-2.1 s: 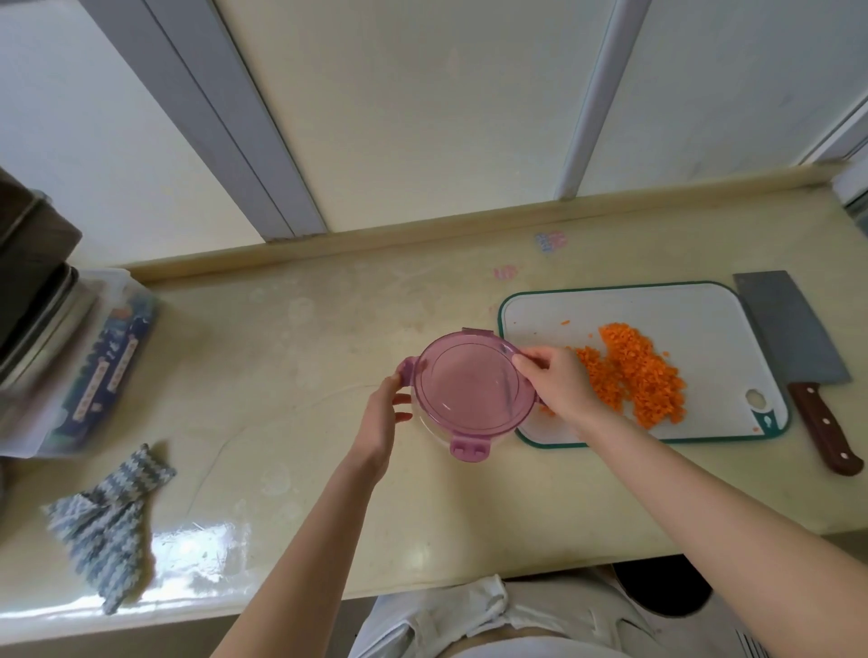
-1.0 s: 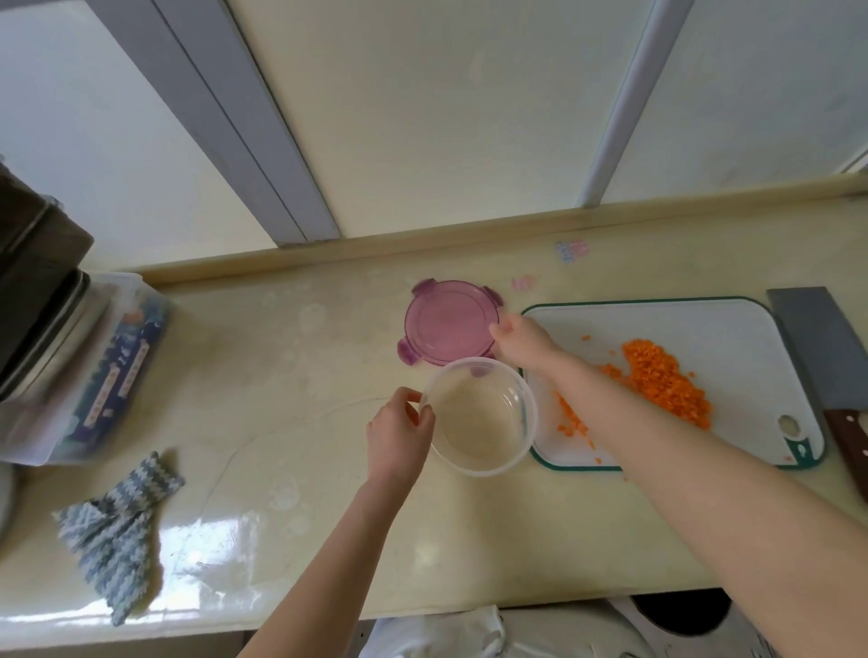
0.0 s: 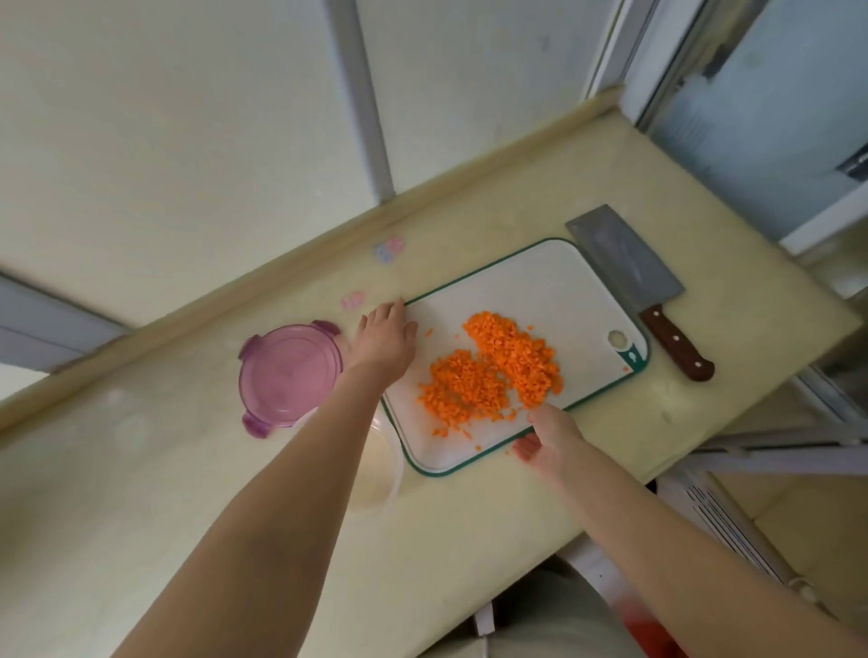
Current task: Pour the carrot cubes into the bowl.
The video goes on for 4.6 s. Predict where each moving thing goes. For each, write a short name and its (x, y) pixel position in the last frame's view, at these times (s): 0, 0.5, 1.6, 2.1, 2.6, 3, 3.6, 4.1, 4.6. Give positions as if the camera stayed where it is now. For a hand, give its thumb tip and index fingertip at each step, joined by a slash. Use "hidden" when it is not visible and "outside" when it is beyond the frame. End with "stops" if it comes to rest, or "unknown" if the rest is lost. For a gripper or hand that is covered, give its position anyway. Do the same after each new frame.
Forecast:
white cutting board with green rim: (509, 355) (504, 362) (313, 385) (194, 403) (162, 408) (158, 403) (147, 409) (162, 396) (171, 388)
pile of diced carrot: (490, 373) (498, 375) (325, 414) (208, 440) (174, 434) (172, 439) (161, 451) (173, 445) (177, 438)
left hand: (409, 319)/(398, 298) (407, 298)/(401, 304) (195, 406)/(219, 435) (99, 470)/(126, 508) (75, 483)/(117, 503) (69, 484)/(115, 502) (66, 490)/(105, 509) (67, 488)/(112, 483) (74, 482)/(70, 462)
right hand: (528, 421)/(525, 418) (532, 436)/(525, 418) (422, 361)/(407, 352) (263, 348)/(250, 297) (272, 409)/(246, 364) (244, 371)/(225, 319) (251, 396)/(239, 348) (279, 448)/(270, 390) (274, 451)/(261, 405)

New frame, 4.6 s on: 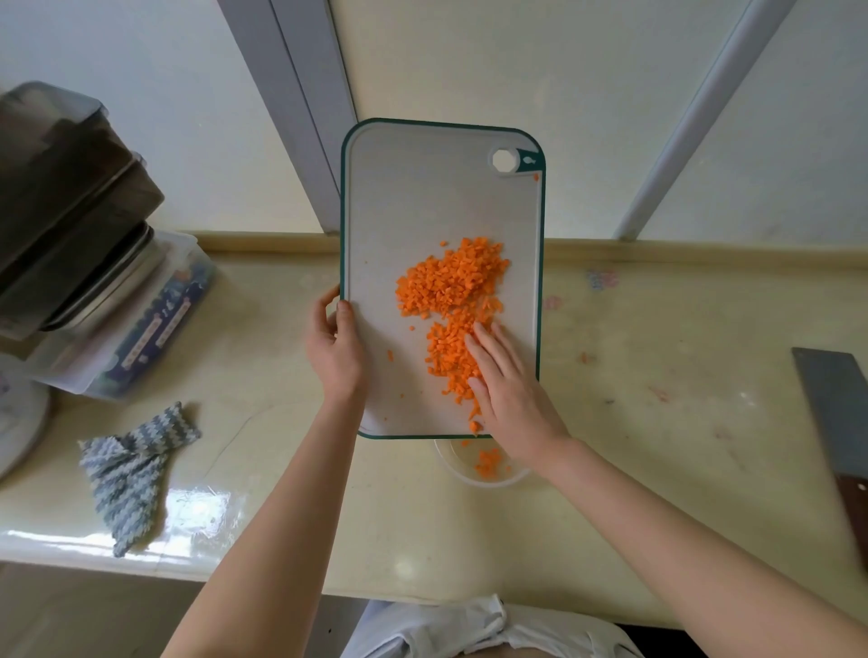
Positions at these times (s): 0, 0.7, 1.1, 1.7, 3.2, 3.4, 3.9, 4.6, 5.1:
pile of diced carrot: (456, 312) (460, 316) (460, 316) (462, 331) (462, 314) (442, 295) (459, 357) (480, 382) (481, 384)
right hand: (471, 368)/(470, 333) (471, 363)/(476, 325) (474, 385)/(469, 355) (492, 381)/(491, 351) (467, 371)/(454, 338) (446, 302)/(445, 259) (466, 366)/(467, 328) (484, 300)/(491, 256) (483, 315)/(484, 276)

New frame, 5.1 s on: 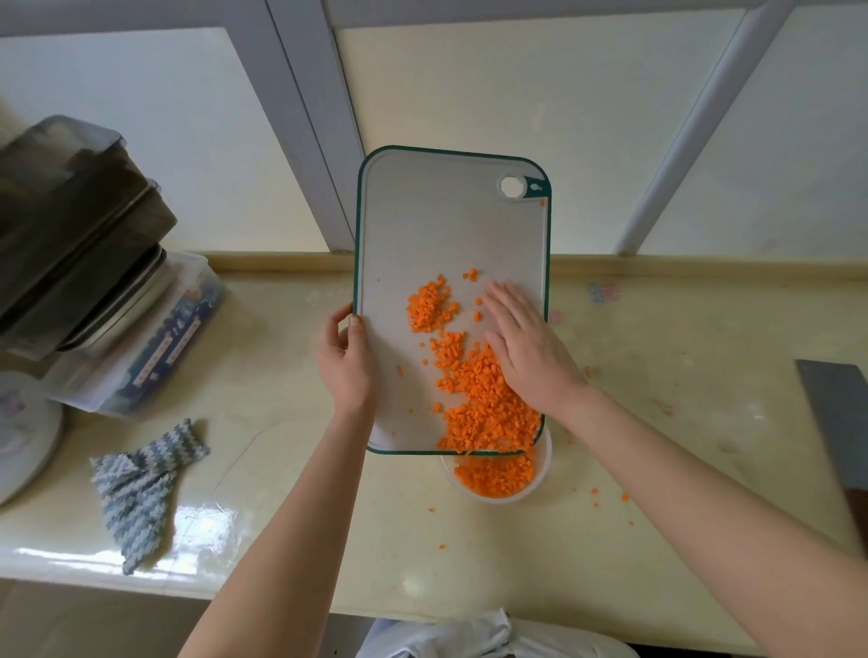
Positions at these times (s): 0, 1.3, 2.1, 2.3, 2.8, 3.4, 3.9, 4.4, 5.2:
pile of diced carrot: (484, 399) (462, 418) (462, 451) (466, 470) (478, 473) (481, 444) (486, 432) (484, 440) (489, 466)
right hand: (485, 331)/(486, 293) (476, 418)/(467, 379) (484, 444)/(466, 409) (449, 427)/(427, 396) (483, 418)/(450, 395) (469, 391)/(450, 361) (460, 316)/(457, 269) (482, 382)/(471, 344) (449, 412)/(433, 377)

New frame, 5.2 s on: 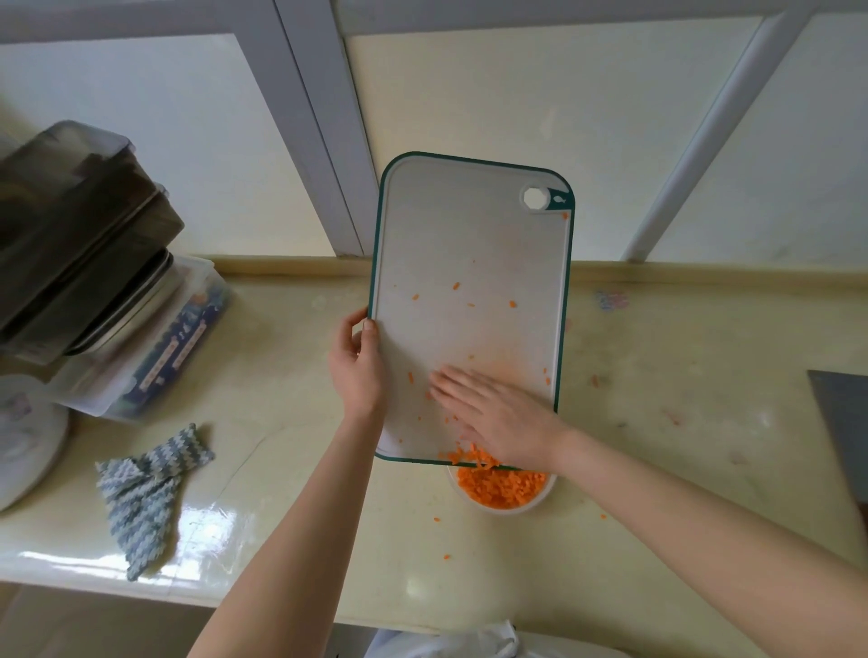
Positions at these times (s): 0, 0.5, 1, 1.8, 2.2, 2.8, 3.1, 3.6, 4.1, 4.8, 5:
pile of diced carrot: (499, 482) (503, 472) (503, 462) (500, 487) stops
right hand: (456, 421)/(439, 385) (425, 404)/(410, 369) (485, 380)/(472, 345) (475, 471)/(452, 446) (531, 404)/(524, 363) (512, 446)/(510, 403) (512, 499)/(499, 454) (520, 483)/(541, 452) (515, 336)/(505, 329) (531, 265)/(564, 219) (523, 276)/(558, 234)

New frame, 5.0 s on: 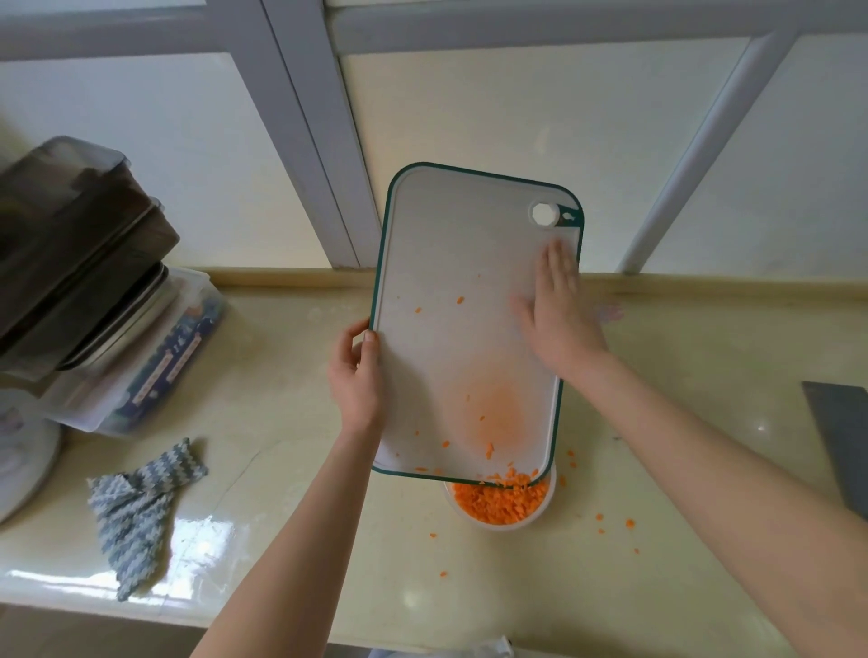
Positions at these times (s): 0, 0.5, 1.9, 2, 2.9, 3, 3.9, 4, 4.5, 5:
white cutting board with green rim: (472, 324) (479, 319) (483, 319) (482, 319) (478, 316) (479, 317) (481, 315) (485, 315) (482, 308) (460, 286)
left hand: (367, 335)/(374, 326) (371, 331)/(377, 322) (366, 336)/(383, 318) (363, 334)/(382, 319) (352, 323)/(383, 315) (352, 322)/(383, 314) (364, 325)/(385, 317) (378, 322)/(387, 316) (377, 327)/(391, 322) (348, 323)/(356, 310)
right hand: (518, 290)/(552, 248) (462, 327)/(468, 279) (409, 313)/(407, 259) (408, 340)/(398, 283) (422, 485)/(395, 442) (430, 493)/(403, 444) (505, 496)/(482, 455) (499, 479)/(482, 438) (514, 497)/(499, 455) (515, 488)/(513, 441)

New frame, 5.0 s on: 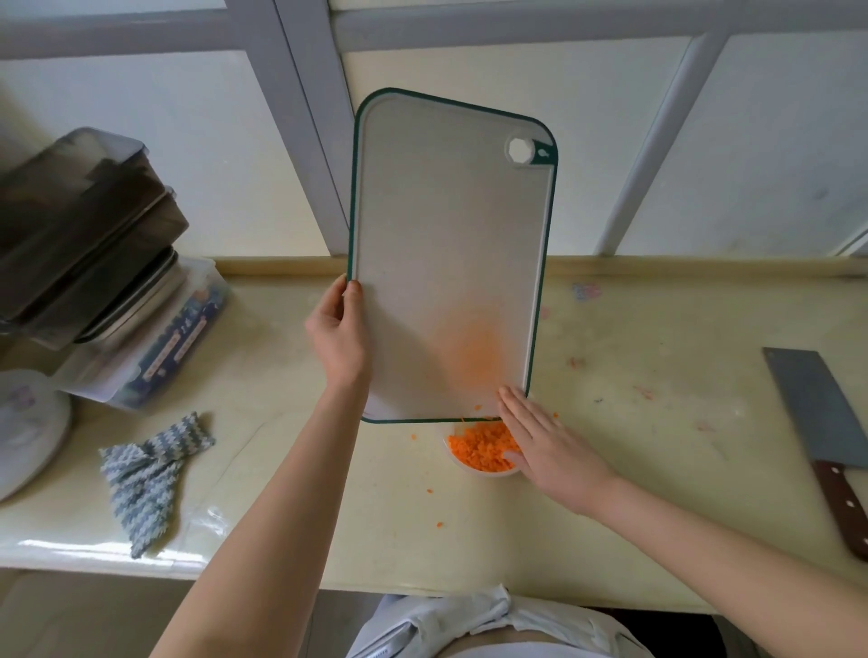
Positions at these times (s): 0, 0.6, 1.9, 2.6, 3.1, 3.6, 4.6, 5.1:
pink round lid: hidden hidden (476, 334) (476, 334) (476, 334) (475, 339) (495, 406) (487, 420)
white cutting board with green rim: (450, 258) (472, 270) (663, 382) (671, 390) stops
left hand: (351, 286)/(357, 277) (380, 293)/(392, 284) (590, 356)/(597, 360) (531, 358)/(535, 337) (439, 352)/(413, 348) (451, 360)/(420, 359) (458, 382)/(447, 408) (444, 396)/(432, 403)
right hand: (503, 432)/(501, 398) (550, 413)/(541, 397) (775, 478)/(752, 499) (614, 428)/(608, 423) (534, 408)/(536, 431) (533, 407)/(535, 429) (551, 407)/(543, 447) (535, 422)/(543, 448)

